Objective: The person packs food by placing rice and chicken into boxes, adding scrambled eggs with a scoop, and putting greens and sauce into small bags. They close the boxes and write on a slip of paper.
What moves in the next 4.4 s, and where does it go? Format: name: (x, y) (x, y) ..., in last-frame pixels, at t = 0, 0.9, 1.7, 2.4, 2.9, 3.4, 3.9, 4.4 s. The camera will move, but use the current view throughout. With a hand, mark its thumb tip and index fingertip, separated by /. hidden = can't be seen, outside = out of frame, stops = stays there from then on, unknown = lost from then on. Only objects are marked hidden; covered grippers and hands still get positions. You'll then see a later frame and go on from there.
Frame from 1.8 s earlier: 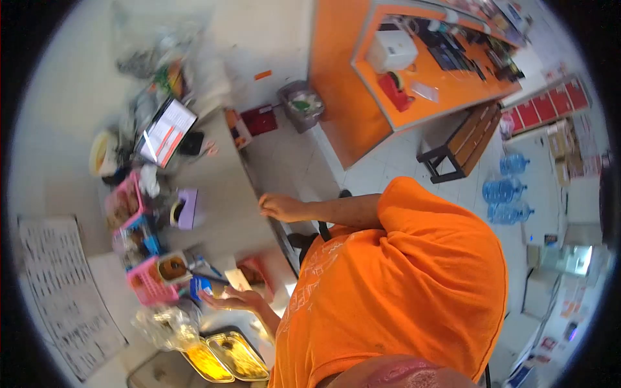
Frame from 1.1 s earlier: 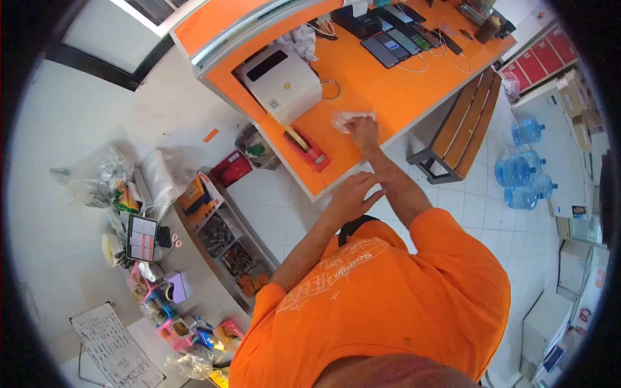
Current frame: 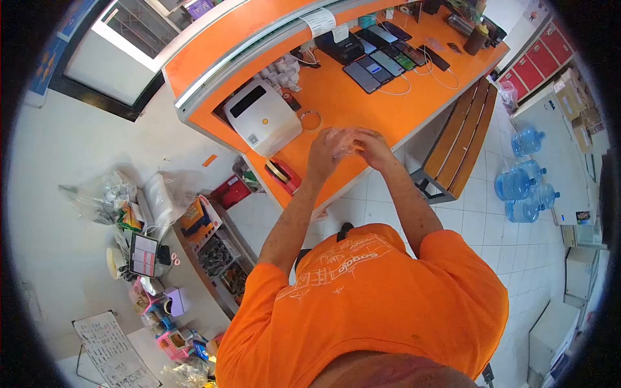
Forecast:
pack of small clear plastic bags: (342, 144) (312, 154) (312, 154) hidden hidden hidden hidden hidden
small clear sauce bag: hidden (252, 228) (214, 353) (192, 353) (182, 352) (169, 350) (169, 355) (191, 366)
left hand: (348, 152)/(339, 130) (245, 230)/(247, 228) (217, 357)/(217, 352) (196, 354)/(199, 355) (185, 354)/(186, 354) (172, 354)/(170, 353) (175, 356)/(168, 357) (189, 362)/(189, 362)
right hand: (355, 131)/(353, 133) (257, 225)/(253, 222) (215, 356)/(218, 354) (191, 352)/(191, 348) (178, 348)/(176, 350) (169, 346)/(165, 346) (173, 351)/(168, 349) (180, 345)/(178, 347)

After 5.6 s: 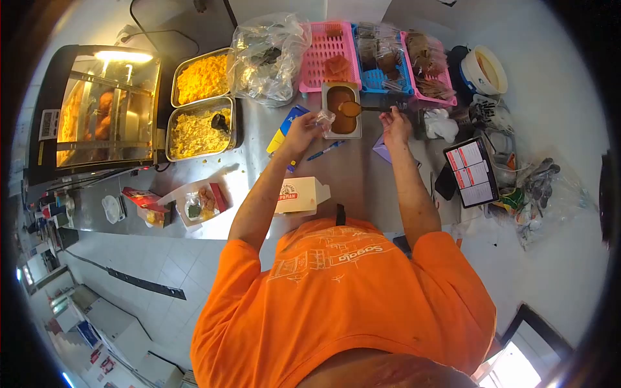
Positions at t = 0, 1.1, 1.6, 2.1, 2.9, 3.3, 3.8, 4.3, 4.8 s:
small clear sauce bag: (324, 120) (336, 111) (338, 110) (342, 115) (344, 126) (338, 173) (310, 238) hidden hidden
black sauce spoon: (367, 109) (373, 98) (354, 113) hidden hidden (345, 114) stops
left hand: (325, 128)/(324, 119) (335, 120)/(328, 99) (331, 112)/(328, 98) (334, 118)/(331, 107) (341, 121)/(333, 113) (325, 161)/(332, 159) (299, 232)/(299, 229) (251, 210)/(246, 205) (272, 212)/(268, 202)
right hand: (393, 106)/(391, 110) (408, 97)/(404, 101) (366, 115)/(371, 108) (356, 116)/(353, 112) (354, 119)/(351, 119) (357, 170)/(356, 165) (312, 236)/(310, 233) (306, 221)/(304, 213) (314, 195)/(315, 183)

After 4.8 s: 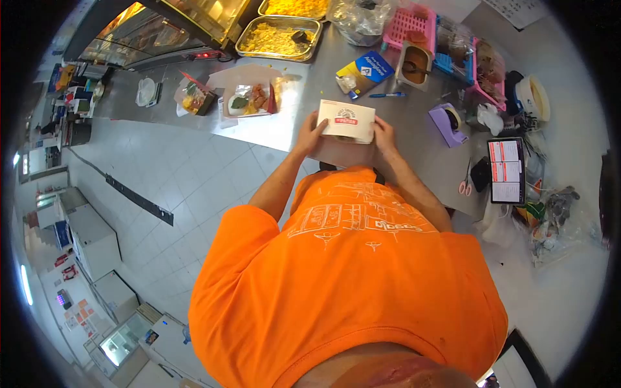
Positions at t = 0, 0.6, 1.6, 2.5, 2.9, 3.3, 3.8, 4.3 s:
white and red takeaway box: (346, 122) (351, 135) (365, 136) (376, 147) (380, 146) (383, 147) (388, 148) (398, 140)
left hand: (326, 120)/(323, 113) (325, 132)/(323, 120) (349, 153)/(360, 123) (363, 171)/(376, 141) (366, 165)/(383, 147) (374, 169)/(388, 152) (377, 169)/(388, 150) (394, 162)/(401, 141)
right hand: (369, 123)/(372, 115) (376, 136)/(379, 127) (387, 135)/(384, 121) (390, 149)/(391, 134) (396, 163)/(392, 156) (442, 146)/(453, 137) (455, 136)/(451, 138) (427, 156)/(423, 158)

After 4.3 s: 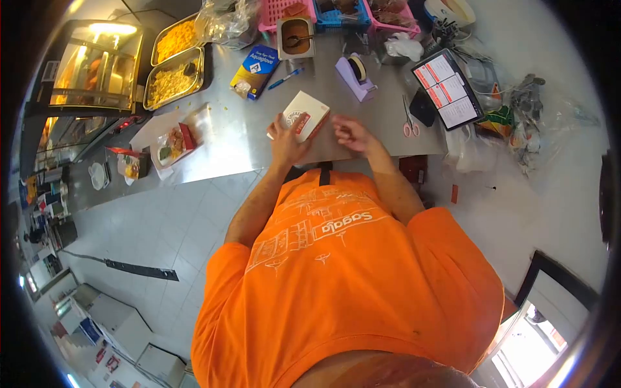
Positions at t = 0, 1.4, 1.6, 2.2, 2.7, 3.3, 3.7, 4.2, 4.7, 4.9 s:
white and red takeaway box: (173, 145) (173, 145) (173, 145) (173, 145) (173, 145) (176, 143) (185, 137) (182, 137) (171, 144) (175, 138)
left hand: (309, 140)/(305, 116) (296, 133)/(283, 122) (252, 129)/(240, 126) (146, 173)/(143, 172) (152, 166)/(153, 163) (163, 158)/(155, 154) (171, 153)/(169, 148) (164, 153)/(168, 148) (169, 160)/(165, 138) (176, 159)/(177, 140)
right hand: (339, 118)/(337, 121) (378, 85)/(382, 81) (370, 84)/(370, 85) (377, 96)/(376, 96) (224, 84)/(230, 70) (174, 141)/(168, 126) (183, 125)/(194, 111) (188, 121)/(196, 110) (184, 144)/(172, 129) (194, 141)/(181, 135)

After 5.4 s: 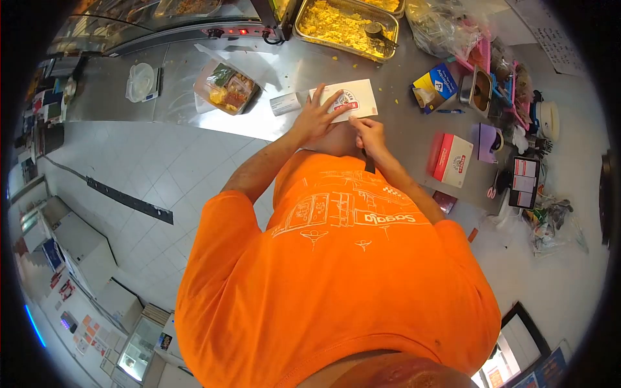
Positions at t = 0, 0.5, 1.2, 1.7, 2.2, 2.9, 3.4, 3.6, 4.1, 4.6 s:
white and red takeaway box: (345, 101) (345, 99) (368, 99) (470, 166) (450, 162) (430, 150) stops
printed paper slip: (285, 104) (285, 104) (290, 125) (470, 164) (454, 155) (432, 147) stops
blue pen: (450, 112) (450, 112) (450, 112) (450, 112) (450, 112) (473, 155) (451, 172) (452, 174) (454, 172) (458, 170)
left hand: (338, 123)/(352, 108) (329, 123)/(322, 102) (286, 129)/(279, 112) (461, 178)/(470, 154) (454, 175)/(456, 152) (444, 171)/(442, 147) stops
right hand: (352, 119)/(353, 126) (372, 118)/(379, 117) (358, 125)/(379, 100) (460, 181)/(480, 169) (463, 159)/(452, 151) (467, 152)/(468, 150) (445, 166)/(449, 165) (446, 167)/(449, 166) (448, 170)/(453, 169) (454, 168)/(458, 167)

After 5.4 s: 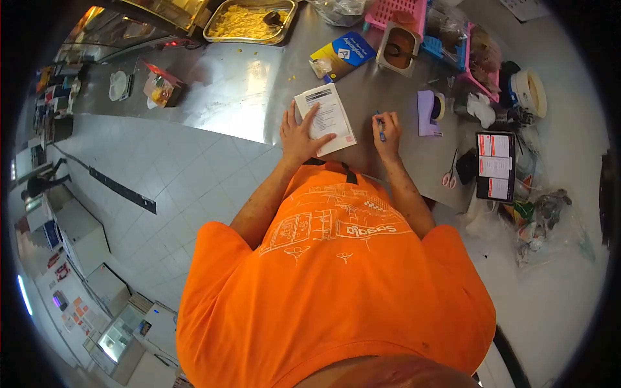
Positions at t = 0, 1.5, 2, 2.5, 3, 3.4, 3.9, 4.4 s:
white and red takeaway box: (328, 119) (328, 119) (328, 119) (328, 119) (328, 119) (327, 120) (274, 105) (279, 102)
printed paper slip: (323, 113) (323, 113) (323, 113) (323, 113) (323, 113) (323, 113) (271, 100) (276, 98)
blue pen: (380, 127) hidden (362, 118) stops
purple tape dispenser: (430, 113) (430, 113) (434, 128) (431, 119) stops
left hand: (332, 138)/(317, 107) (333, 142)/(315, 112) (331, 140)/(316, 112) (327, 146)/(320, 108) (328, 152)/(319, 107) (327, 148)/(316, 105) (267, 108)/(275, 90) (322, 51)/(321, 55)
right hand: (375, 120)/(377, 114) (315, 95)/(327, 100) (405, 92)/(409, 85) (446, 134)/(443, 133) (376, 141)/(374, 144) (344, 144)/(359, 133) (314, 96)/(323, 91) (332, 41)/(330, 43)

